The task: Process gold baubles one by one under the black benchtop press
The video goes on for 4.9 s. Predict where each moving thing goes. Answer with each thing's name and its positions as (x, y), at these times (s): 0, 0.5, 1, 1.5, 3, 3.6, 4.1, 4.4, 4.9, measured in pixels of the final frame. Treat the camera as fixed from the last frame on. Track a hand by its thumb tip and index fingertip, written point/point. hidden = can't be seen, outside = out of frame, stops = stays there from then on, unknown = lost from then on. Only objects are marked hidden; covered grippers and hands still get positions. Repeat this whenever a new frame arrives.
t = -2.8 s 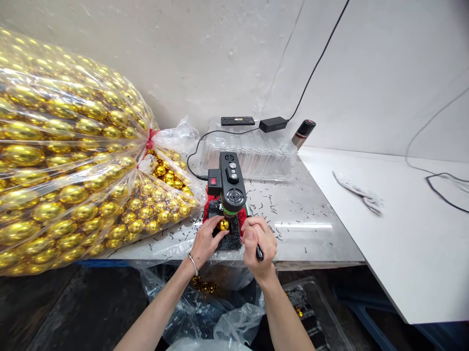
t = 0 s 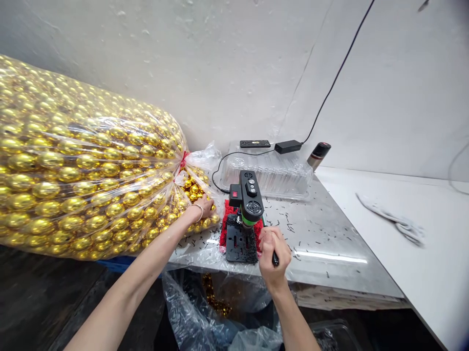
black press lever handle: (275, 258) (274, 258) (274, 259) (273, 260) (275, 257) (274, 260) (274, 261) (272, 263) (264, 264)
gold bauble: hidden (205, 195) (233, 233) (243, 237) (241, 307) hidden hidden hidden hidden
gold bauble: hidden (198, 203) (224, 238) hidden (224, 323) (231, 236) (242, 236) stops
left hand: (218, 204)/(215, 199) (209, 192)/(210, 196) (240, 237)/(234, 229) (246, 242)/(243, 232) (240, 292)/(239, 315) (236, 236)/(235, 231) (242, 239)/(242, 229) stops
right hand: (267, 237)/(261, 252) (266, 238)/(261, 251) (266, 239)/(261, 252) (267, 241)/(260, 254) (268, 236)/(263, 251) (267, 239)/(261, 252) (266, 241)/(260, 254) (265, 243)/(259, 254) (264, 251)/(254, 255)

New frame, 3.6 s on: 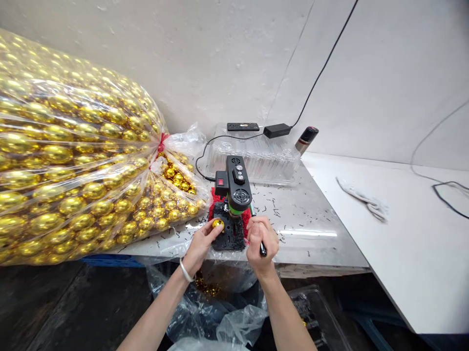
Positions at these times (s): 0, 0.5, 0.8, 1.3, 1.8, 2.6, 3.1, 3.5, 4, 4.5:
black press lever handle: (262, 250) (263, 250) (260, 252) (252, 253) (267, 244) (260, 251) stops
gold bauble: (218, 225) (229, 224) (230, 226) (230, 226) (227, 226) hidden hidden hidden hidden hidden
gold bauble: hidden hidden hidden hidden hidden hidden hidden hidden (185, 177) (202, 223)
left hand: (224, 226)/(222, 220) (230, 228)/(230, 217) (232, 230)/(230, 219) (232, 230)/(230, 219) (230, 233)/(227, 221) (205, 181)/(201, 181) unknown
right hand: (255, 228)/(249, 242) (254, 230)/(248, 243) (253, 232)/(247, 244) (252, 240)/(242, 244) (258, 225)/(252, 241) (254, 231)/(246, 244) stops

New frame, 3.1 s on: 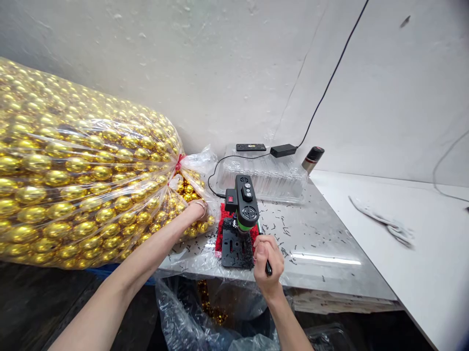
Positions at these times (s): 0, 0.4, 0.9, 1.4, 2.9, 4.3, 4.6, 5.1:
black press lever handle: (268, 267) (268, 267) (267, 267) (267, 268) (272, 263) (277, 255) (273, 261) (271, 264)
gold bauble: hidden hidden (198, 193) (212, 237) (238, 242) (229, 252) (229, 309) hidden
gold bauble: hidden hidden hidden (204, 249) hidden (218, 260) (212, 335) (218, 263)
right hand: (262, 247)/(256, 262) (261, 247)/(256, 262) (261, 247)/(256, 261) (262, 247)/(255, 260) (263, 243)/(257, 256) (266, 234)/(261, 249) (263, 241)/(257, 253) (262, 244)/(256, 255)

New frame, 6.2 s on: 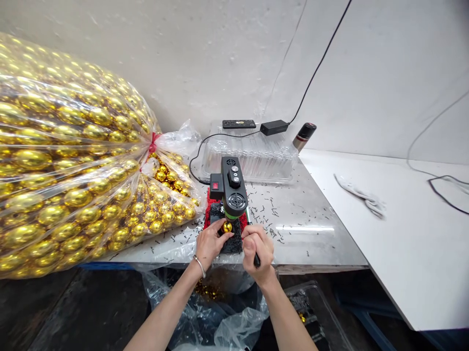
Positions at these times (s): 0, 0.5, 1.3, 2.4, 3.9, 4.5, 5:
black press lever handle: (256, 258) (244, 255) (262, 255) (258, 256) (264, 251) stops
gold bauble: hidden hidden hidden hidden (213, 223) (225, 224) (227, 227)
left hand: (229, 231)/(227, 219) (231, 232)/(229, 223) (228, 299)/(233, 272) unknown
right hand: (248, 240)/(242, 249) (243, 245)/(236, 249) (252, 234)/(246, 248) stops

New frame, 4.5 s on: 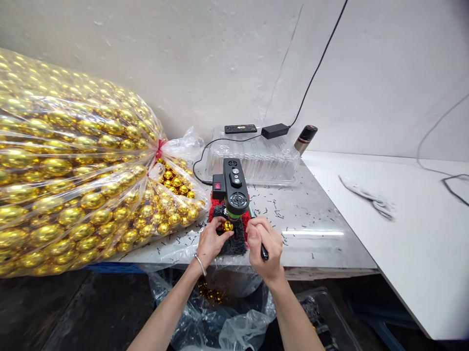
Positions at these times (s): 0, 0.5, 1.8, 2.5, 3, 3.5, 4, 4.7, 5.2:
black press lever handle: (264, 252) (263, 253) (249, 258) (263, 252) (261, 253) (261, 255) (254, 258) (267, 244) (261, 254)
gold bauble: (228, 226) (230, 229) (230, 229) (224, 288) hidden hidden hidden hidden hidden
gold bauble: hidden hidden hidden (210, 322) (217, 232) (229, 230) (230, 229) (225, 236) hidden
left hand: (232, 231)/(228, 222) (233, 234)/(231, 223) (234, 233)/(233, 228) (223, 292)/(225, 302) (218, 230)/(219, 226) (231, 232)/(229, 223) (234, 233)/(232, 225) (231, 244)/(229, 231) (194, 207)/(200, 202)
right hand: (252, 231)/(246, 243) (252, 232)/(246, 245) (247, 244)/(240, 250) (253, 230)/(247, 244) (252, 232)/(247, 246) (251, 234)/(244, 244) (249, 243)/(243, 250) (257, 226)/(250, 241) (252, 233)/(246, 248)

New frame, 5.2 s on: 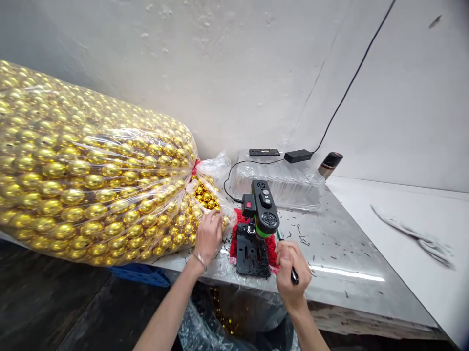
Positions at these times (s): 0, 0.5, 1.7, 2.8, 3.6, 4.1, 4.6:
black press lever handle: (294, 276) (292, 278) (293, 277) (283, 282) (299, 269) (296, 274) (294, 275)
gold bauble: hidden hidden (245, 245) (255, 249) (252, 292) hidden hidden
gold bauble: hidden hidden (236, 256) hidden (236, 297) (234, 283) (238, 249)
left hand: (223, 222)/(228, 217) (214, 212)/(214, 207) (247, 245)/(246, 239) (258, 254)/(257, 246) (256, 288)/(253, 291) (239, 282)/(241, 272) (234, 241)/(239, 237)
right hand: (284, 253)/(278, 267) (283, 254)/(277, 265) (283, 255)/(276, 266) (281, 267)/(271, 271) (288, 245)/(282, 261) (286, 251)/(279, 264) (285, 252)/(280, 267)

